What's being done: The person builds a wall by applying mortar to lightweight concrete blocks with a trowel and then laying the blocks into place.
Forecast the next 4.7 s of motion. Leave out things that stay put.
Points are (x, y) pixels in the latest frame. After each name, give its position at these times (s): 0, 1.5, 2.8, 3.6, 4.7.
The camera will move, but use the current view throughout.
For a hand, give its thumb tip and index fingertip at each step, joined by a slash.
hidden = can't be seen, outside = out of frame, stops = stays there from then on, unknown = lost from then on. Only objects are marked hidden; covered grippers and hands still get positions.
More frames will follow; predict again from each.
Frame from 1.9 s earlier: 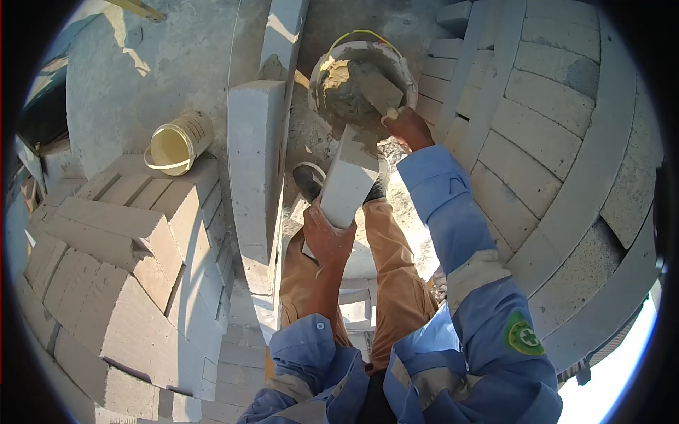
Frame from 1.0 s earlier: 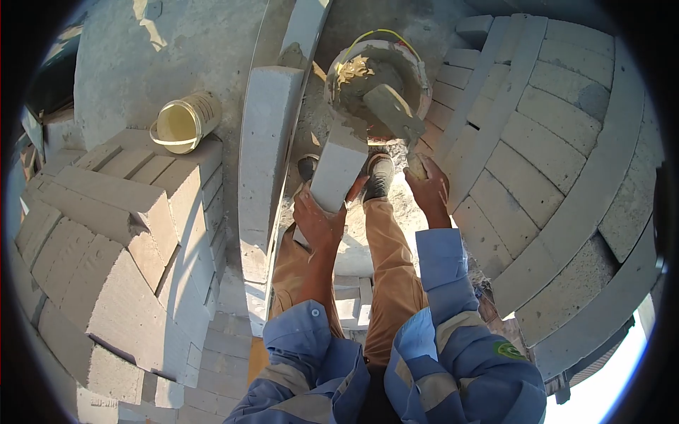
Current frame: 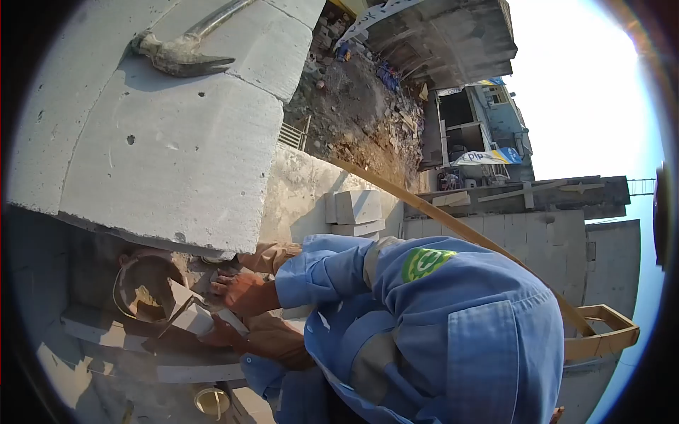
grey lightweight concrete block: (195, 319) (211, 310) (204, 323) (202, 324) (201, 316)
steel trowel with wooden handle: (189, 296) hidden (151, 288) (154, 294) (183, 308)
left hand: (211, 315)/(200, 336) (203, 308)/(186, 332) (221, 316)/(219, 342) (218, 317)/(215, 339) (219, 309)/(210, 332)
right hand: (232, 302)/(222, 296) (247, 298)/(234, 289) (184, 301)/(177, 281) (166, 295)/(167, 284) (204, 286)/(189, 293)

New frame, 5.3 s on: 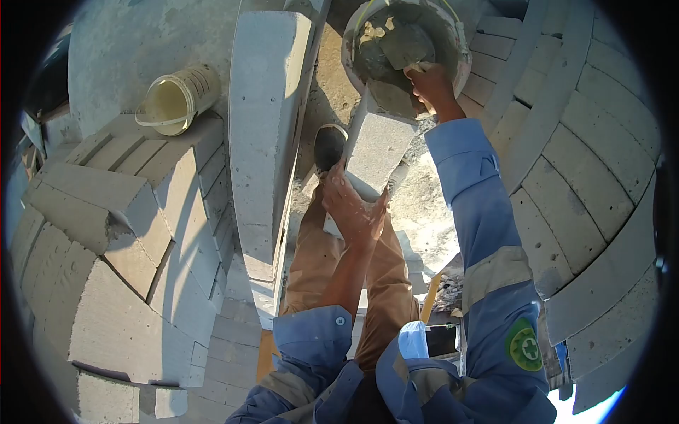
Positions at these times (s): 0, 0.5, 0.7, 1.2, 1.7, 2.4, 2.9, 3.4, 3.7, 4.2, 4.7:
grey lightweight concrete block: (377, 146) (377, 145) (377, 145) (375, 154) (380, 145) (378, 155) (374, 162) (380, 149) (383, 146) (382, 143) (379, 148)
steel trowel with wooden handle: (408, 50) (426, 53) (453, 95) (451, 160) (405, 78) (436, 143) (436, 161) (407, 48) (397, 49) (444, 85) (423, 101)
right hand: (405, 71)/(411, 75) (430, 111)/(438, 98) (459, 168)/(473, 146) (488, 226)/(493, 205) (446, 121)/(449, 101) (482, 209)/(481, 187) (469, 212)/(474, 198) (408, 74)/(421, 73) (404, 78)/(410, 81) (454, 148)/(468, 129) (460, 155)/(466, 135)

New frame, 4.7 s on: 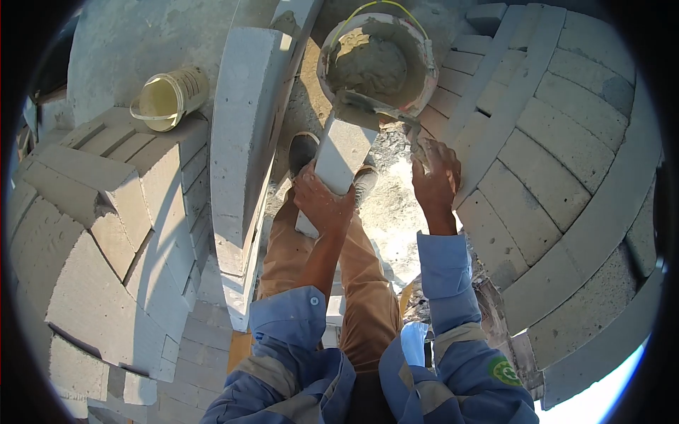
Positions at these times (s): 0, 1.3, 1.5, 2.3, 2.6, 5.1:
grey lightweight concrete block: (343, 152) (342, 148) (331, 143) (318, 133) (300, 142) hidden
steel trowel with wooden handle: (384, 110) (418, 115) (398, 85) (385, 82) (406, 87) (441, 89)
left hand: (347, 182)/(313, 162) (348, 182)/(313, 161) (335, 182)/(300, 161) (330, 197)/(276, 159) (294, 220)/(242, 170) unknown
right hand: (417, 159)/(423, 140) (414, 181)/(433, 163) (402, 116)/(411, 111) (388, 118)/(388, 110) (412, 147)/(415, 133) (428, 166)/(440, 146)

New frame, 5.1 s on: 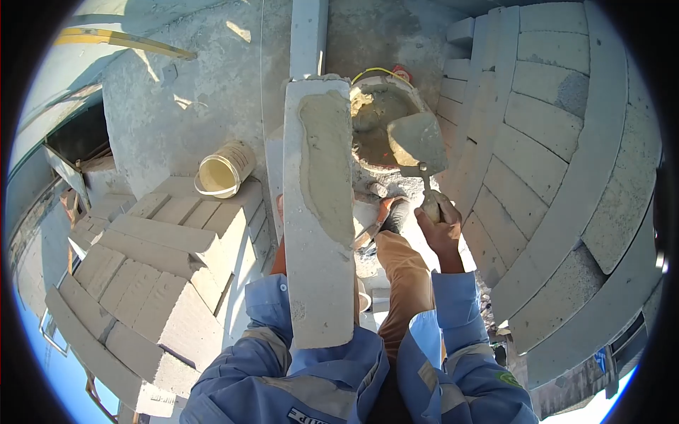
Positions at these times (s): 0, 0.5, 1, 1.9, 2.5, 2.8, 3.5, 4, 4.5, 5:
grey lightweight concrete block: hidden hidden hidden hidden hidden hidden hidden (365, 225) (371, 205) (374, 203)
steel trowel with wooden handle: (419, 148) (437, 137) (420, 267) (437, 195) (380, 123) (420, 152) (452, 123) (445, 191) (418, 308) (425, 302)
right hand: (418, 210)/(427, 192) (451, 244)/(462, 226) (444, 313)/(447, 307) (435, 251)/(444, 237) (382, 153)/(384, 150) (419, 214)/(426, 197) (468, 240)/(484, 211) (461, 270)/(470, 260) (456, 346)/(458, 339) (448, 332)/(455, 324)

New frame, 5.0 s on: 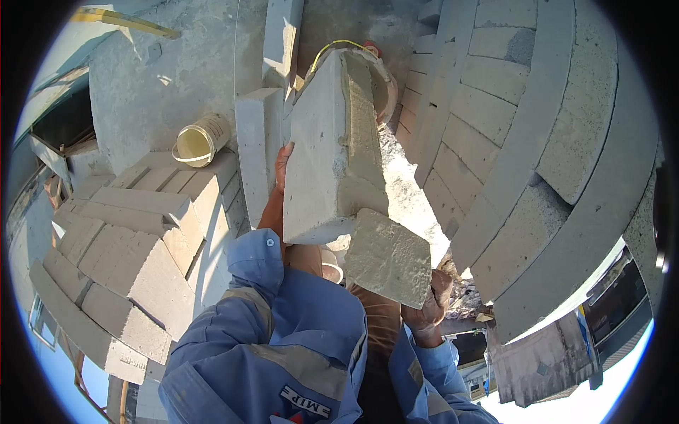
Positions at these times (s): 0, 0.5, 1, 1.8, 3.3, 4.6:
grey lightweight concrete block: (331, 154) (336, 146) (344, 148) (302, 36) (251, 35) (256, 34)
steel trowel with wooden handle: (389, 261) (389, 269) (402, 160) hidden (343, 114) (343, 114)
left hand: (286, 143)/(311, 135) (291, 137)/(314, 131) (288, 141)/(322, 126) (298, 51)/(340, 57) (245, 97)/(236, 111) (245, 100)/(236, 106)
right hand: (407, 278)/(411, 266) (406, 279)/(412, 266) (357, 190)/(373, 169) (319, 12)/(353, 10) (248, 8)/outside (256, 10)/(285, 8)

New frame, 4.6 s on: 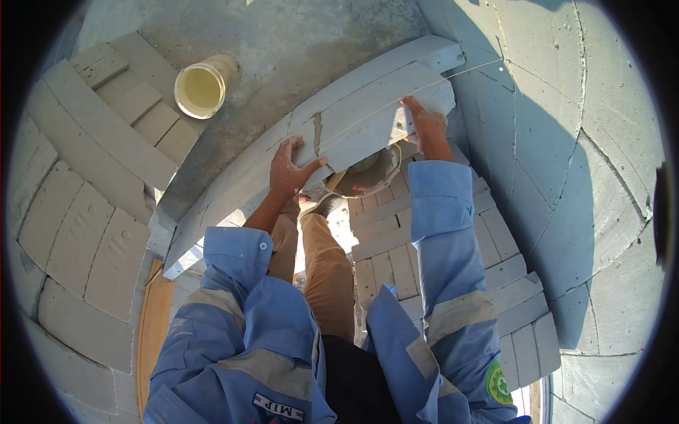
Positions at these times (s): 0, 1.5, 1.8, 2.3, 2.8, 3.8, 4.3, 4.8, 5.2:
grey lightweight concrete block: (382, 114) (386, 109) (395, 137) (391, 121) (385, 119) stops
metal claw hammer: hidden (433, 377) (433, 377) (431, 332) (421, 249) (402, 143) (408, 145) (414, 157) (412, 216)
left hand: (324, 163)/(300, 139) (319, 153)/(293, 120) (341, 189)/(313, 155) (330, 164)/(298, 134) (329, 158)/(313, 134) (325, 161)/(312, 129) stops
right hand: (406, 98)/(414, 110) (380, 394)/(388, 375) (428, 382)/(436, 378) (419, 367)/(416, 364) (413, 244)/(398, 250) (406, 128)/(395, 131) (412, 133)/(398, 135) (412, 153)/(399, 153) (403, 213)/(388, 211)

